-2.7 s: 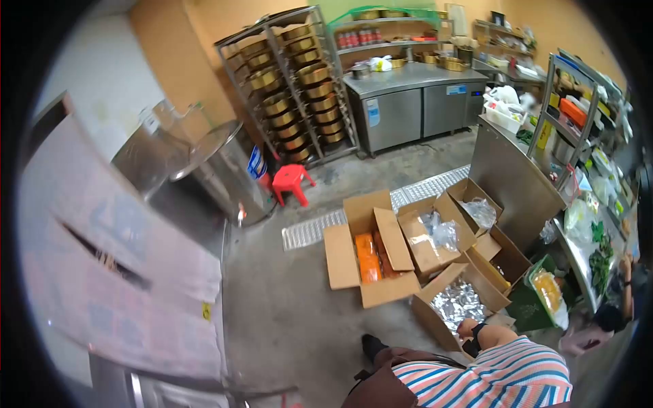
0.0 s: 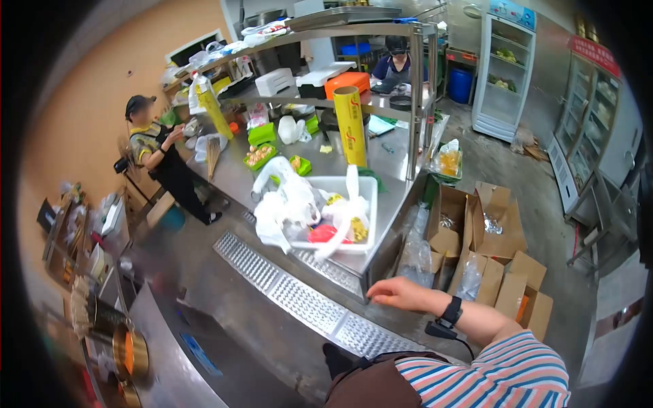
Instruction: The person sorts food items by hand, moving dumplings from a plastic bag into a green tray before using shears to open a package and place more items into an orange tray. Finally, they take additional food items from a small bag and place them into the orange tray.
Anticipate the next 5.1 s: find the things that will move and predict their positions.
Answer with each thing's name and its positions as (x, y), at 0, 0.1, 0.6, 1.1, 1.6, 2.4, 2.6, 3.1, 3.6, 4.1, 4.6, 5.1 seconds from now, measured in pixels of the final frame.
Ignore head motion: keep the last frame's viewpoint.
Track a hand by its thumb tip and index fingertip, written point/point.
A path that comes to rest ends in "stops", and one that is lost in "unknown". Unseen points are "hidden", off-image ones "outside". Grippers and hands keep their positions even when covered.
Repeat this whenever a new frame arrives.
white plastic bin: (329, 214) (329, 214) (329, 214) (321, 216) (325, 217) (334, 228) (334, 228) (333, 225) (331, 221) (328, 216) (326, 213) (326, 212)
pale yellow dumpling: hidden hidden hidden (283, 159) (283, 159) (286, 159) (290, 160) (301, 163) stops

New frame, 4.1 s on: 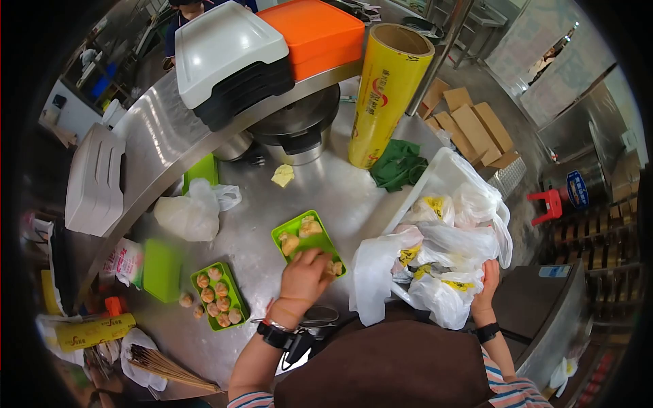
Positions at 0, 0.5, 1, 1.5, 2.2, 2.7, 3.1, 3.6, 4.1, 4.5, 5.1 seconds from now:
pale yellow dumpling: (309, 226) (309, 226) (309, 226) (310, 226) (320, 253) (314, 319) (301, 324) (296, 319) (304, 276) (307, 234) (313, 227)
pale yellow dumpling: (334, 267) (320, 264) (319, 259) (323, 254) stops
left hand: (324, 273)/(324, 256) (312, 272)/(317, 258) (317, 271)/(314, 251) (306, 243)/(301, 223) (325, 266)/(311, 250) (304, 327)/(297, 310) (292, 333)/(290, 319) (283, 322)/(287, 311) (258, 370)/(259, 366) (247, 367)/(242, 357) (262, 348)/(259, 334)
right hand: (481, 267)/(479, 262) (481, 267)/(480, 262) (481, 268)/(478, 264) (480, 267)/(478, 265) (501, 263)/(500, 250) (319, 338)/(302, 324) (301, 345)/(289, 330) (296, 337)/(286, 325) (304, 287)/(300, 275) (313, 237)/(305, 231) (414, 347)/(408, 332)

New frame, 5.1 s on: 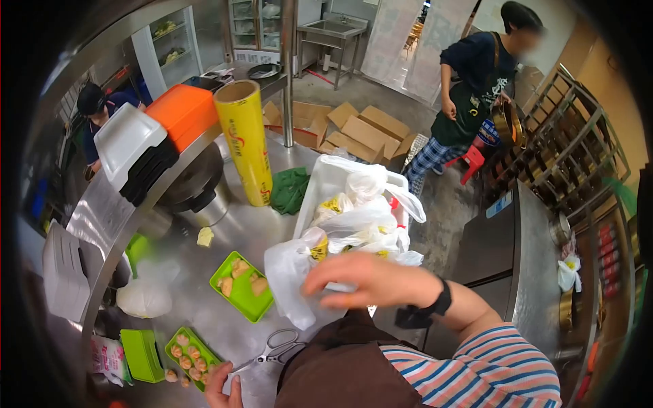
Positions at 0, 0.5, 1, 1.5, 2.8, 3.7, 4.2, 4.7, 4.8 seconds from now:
red food packet: (394, 207) (394, 207) (394, 207) (394, 207) (394, 207) (388, 209) (380, 202) (382, 196) (382, 194)
small knotted white bag with yellow label: (309, 251) (309, 251) (301, 242) (349, 231) (335, 200) stops
large white plastic bag of food: (372, 245) (372, 245) (372, 245) (372, 245) (364, 255) (357, 250) (358, 250) (366, 247) (370, 245)
left hand: (236, 378)/(228, 366) (318, 253)/(315, 223) (287, 237)/(288, 231) (347, 224)/(341, 215) (323, 266)/(336, 255) (349, 275)/(356, 259) (354, 273)/(352, 257) (355, 278)/(356, 256) (354, 280)/(357, 254)
right hand: (330, 304)/(314, 292) (408, 249)/(409, 219) (412, 229)/(412, 214) (365, 248)/(352, 202) (404, 268)/(397, 254) (398, 221)/(391, 210) (392, 195)/(388, 196) (398, 184)/(393, 187) (397, 182)/(392, 187)

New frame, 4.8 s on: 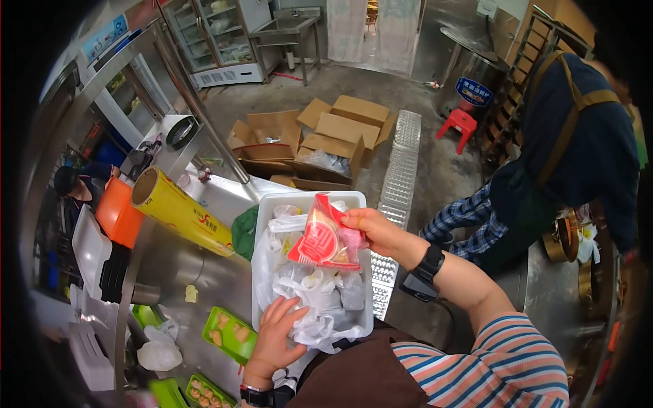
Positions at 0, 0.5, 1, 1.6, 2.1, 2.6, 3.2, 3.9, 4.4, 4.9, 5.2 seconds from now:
red food packet: (325, 238) (282, 289) (237, 315) (199, 364) (210, 361) stops
blue food packet: hidden hidden hidden hidden hidden hidden hidden (314, 294) (281, 287) (279, 300) (270, 296)
large white plastic bag of food: (315, 303) (308, 327) (302, 314) (302, 310) (306, 309) (313, 302) (302, 284) (340, 222) (333, 240) (321, 256) (322, 266)
left hand: (305, 339)/(304, 313) (288, 303)/(266, 271) (244, 324)/(234, 315) (200, 369)/(195, 365) (252, 354)/(217, 326) (295, 336)/(305, 328) (270, 331)/(254, 310) (307, 314)/(303, 295) (263, 304)/(267, 308) (252, 312)/(258, 319) (245, 316)/(256, 327)
right hand: (342, 218)/(337, 224) (284, 262)/(283, 270) (325, 269)/(319, 271) (332, 290)/(328, 284) (348, 287)/(340, 255) (348, 319)/(333, 310) (301, 278)/(291, 265) (345, 194)/(338, 189) (338, 227)/(325, 219) (329, 239)/(322, 228) (325, 252)/(319, 248)

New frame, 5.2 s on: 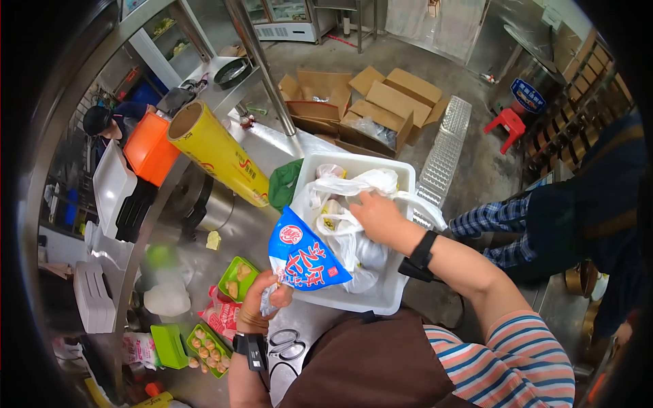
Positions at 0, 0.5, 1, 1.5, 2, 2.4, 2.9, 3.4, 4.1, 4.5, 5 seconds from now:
blue food packet: (303, 256) (300, 260) (296, 268) (300, 272) (306, 285) (305, 283) (317, 287) (321, 283) (321, 286) (319, 286) (318, 294)
left hand: (273, 274)/(281, 287) (271, 282)/(285, 290) (262, 286)/(274, 300) (279, 285)/(287, 271) (293, 290)/(294, 285) (286, 287)/(285, 281) (298, 292)/(292, 280) (301, 298)/(293, 285) (301, 294)/(295, 280) (304, 297)/(297, 287) (311, 302)/(300, 290)
right hand: (367, 221)/(361, 215) (352, 256)/(343, 232) (336, 257)/(315, 211) (307, 271)/(314, 240) (320, 284)/(313, 261) (320, 278)/(315, 260) (331, 285)/(326, 264) (338, 277)/(333, 254) (339, 277)/(337, 260) (335, 278)/(331, 262) (339, 290)/(334, 266)

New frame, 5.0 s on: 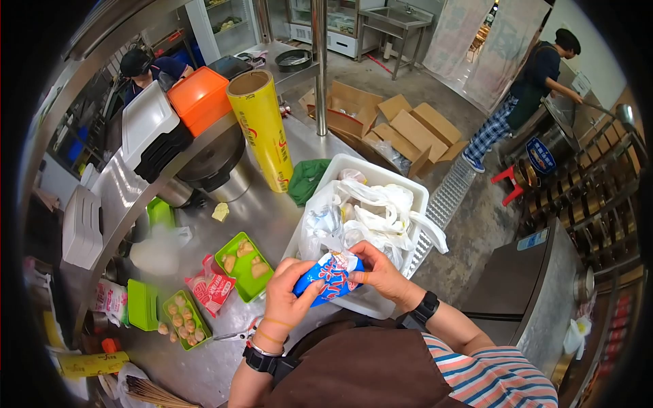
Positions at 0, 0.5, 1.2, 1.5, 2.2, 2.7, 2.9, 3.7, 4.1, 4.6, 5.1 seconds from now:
blue food packet: (329, 277) (328, 272) (347, 265) (332, 263) (322, 236) (403, 222) (411, 240) (349, 285) stops
large white plastic bag of food: (379, 221) (379, 221) (379, 221) (379, 221) (379, 221) (379, 221) (363, 240) (371, 233) (367, 231) (362, 230) (362, 238)
left hand: (323, 282)/(315, 268) (305, 269)/(302, 261) (297, 279)/(296, 255) (317, 267)/(311, 247) (315, 253)/(305, 234) (325, 289)/(327, 271) (350, 285)/(363, 272) (342, 264)/(341, 262) (344, 269)/(343, 266) (328, 234)/(320, 215) (345, 256)/(348, 224)
right hand: (347, 279)/(347, 257) (351, 270)/(344, 252) (320, 236)/(325, 234) (336, 226)/(331, 212) (341, 274)/(339, 243) (436, 253)/(426, 217) (441, 269)/(434, 239) (367, 301)/(361, 295) (378, 296)/(370, 291) (379, 246)/(378, 209) (362, 254)/(357, 230)

